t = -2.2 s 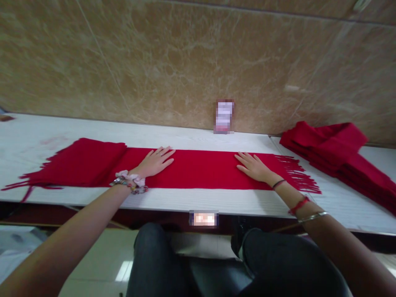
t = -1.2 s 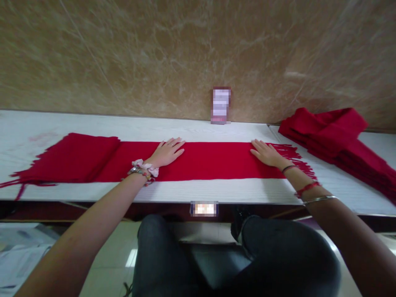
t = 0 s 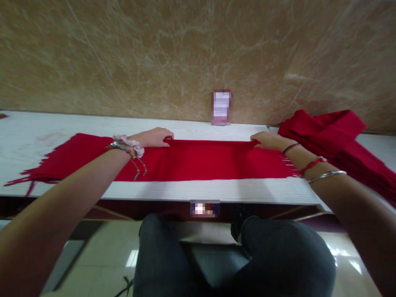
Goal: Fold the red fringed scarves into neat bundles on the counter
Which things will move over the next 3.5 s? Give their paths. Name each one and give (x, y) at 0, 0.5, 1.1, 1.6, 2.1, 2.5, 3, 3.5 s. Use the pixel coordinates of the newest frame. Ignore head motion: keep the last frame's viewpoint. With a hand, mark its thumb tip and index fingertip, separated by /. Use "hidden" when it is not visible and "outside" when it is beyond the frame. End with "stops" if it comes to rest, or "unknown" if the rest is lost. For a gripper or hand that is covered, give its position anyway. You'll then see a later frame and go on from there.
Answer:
red fringed scarf: (179, 161) (179, 173) (176, 154) (177, 160) (177, 164) (184, 165) (185, 166) (173, 160)
left hand: (170, 146)/(171, 143) (166, 167)/(170, 163) (155, 143)/(161, 141) (153, 159)/(163, 158) (149, 167)/(166, 166) (175, 164)/(185, 160) (177, 176)/(192, 174) (208, 167)/(214, 157)
right hand: (256, 146)/(253, 145) (276, 168)/(275, 170) (270, 152)/(267, 153) (278, 163)/(265, 159) (277, 165)/(262, 161) (263, 167)/(252, 163) (262, 170)/(251, 165) (243, 166)/(237, 157)

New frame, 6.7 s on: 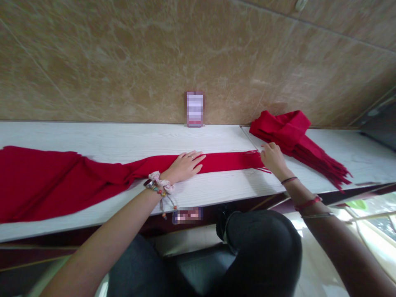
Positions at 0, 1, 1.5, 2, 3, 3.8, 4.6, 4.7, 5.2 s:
red fringed scarf: (155, 164) (149, 169) (149, 169) (143, 174) (141, 174) (146, 172) (145, 175) stops
left hand: (201, 165)/(205, 156) (202, 166)/(203, 156) (93, 168)/(89, 154) unknown
right hand: (259, 151)/(253, 148) (212, 164)/(209, 153) (229, 163)/(224, 153) (185, 176)/(176, 165) (210, 169)/(197, 166) (213, 172)/(200, 171) (212, 174)/(199, 173) stops

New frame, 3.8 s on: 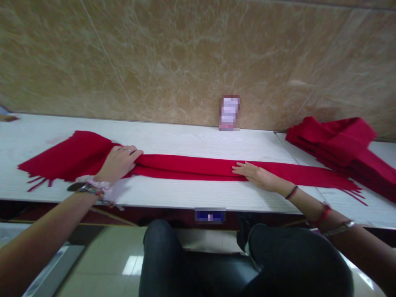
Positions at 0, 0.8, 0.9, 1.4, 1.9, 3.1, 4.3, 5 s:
left hand: (134, 162)/(142, 157) (147, 173)/(159, 171) (152, 173)/(163, 169) (157, 178)/(174, 175) (202, 175)/(208, 165) (183, 174)/(191, 166) (214, 183)/(217, 181) (219, 176)/(223, 165)

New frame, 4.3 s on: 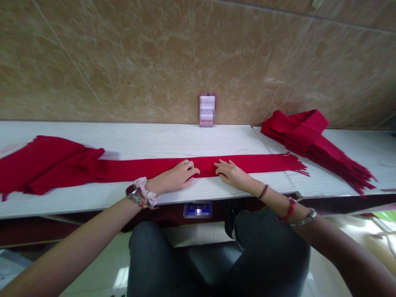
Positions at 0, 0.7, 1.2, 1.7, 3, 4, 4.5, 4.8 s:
left hand: (195, 177)/(199, 176) (200, 171)/(204, 160) (201, 171)/(204, 160) (132, 156)/(133, 146) (236, 157)/(238, 153) (239, 158)/(238, 155) (232, 160)/(233, 156) (240, 156)/(238, 156)
right hand: (220, 175)/(215, 176) (237, 166)/(231, 156) (263, 159)/(260, 154) (189, 175)/(184, 165) (254, 171)/(247, 169) (255, 170)/(247, 168) (255, 168)/(247, 167) (250, 167)/(246, 169)

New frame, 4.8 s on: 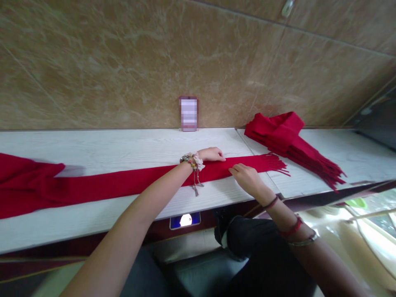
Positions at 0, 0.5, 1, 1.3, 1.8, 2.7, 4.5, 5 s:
red fringed scarf: (135, 181) (133, 181) (127, 182) (125, 182) (119, 188) (131, 179) (148, 173) (145, 176)
left hand: (225, 161)/(223, 161) (226, 151)/(227, 148) (236, 138)/(242, 128) (240, 134)/(249, 121) (237, 150)/(243, 143) (217, 161)/(214, 147) unknown
right hand: (235, 173)/(232, 174) (238, 166)/(234, 162) (249, 155)/(245, 140) (247, 145)/(248, 137) (252, 143)/(249, 136) (250, 162)/(250, 155) (189, 172)/(179, 168) (181, 172)/(174, 162)

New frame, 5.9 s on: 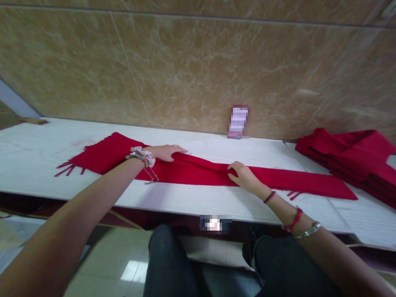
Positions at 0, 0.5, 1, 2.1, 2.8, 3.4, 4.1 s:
red fringed scarf: (195, 172) (197, 175) (200, 169) (203, 165) (191, 164) stops
left hand: (173, 157)/(186, 153) (161, 174)/(168, 172) (173, 166)/(181, 164) (177, 156)/(192, 153) (218, 171)/(224, 161) (234, 176)/(236, 167) (230, 174)/(235, 166)
right hand: (229, 174)/(227, 172) (232, 182)/(224, 182) (237, 180)/(225, 175) (236, 189)/(228, 175) (254, 178)/(246, 166) (271, 173)/(265, 162) (255, 187)/(249, 174)

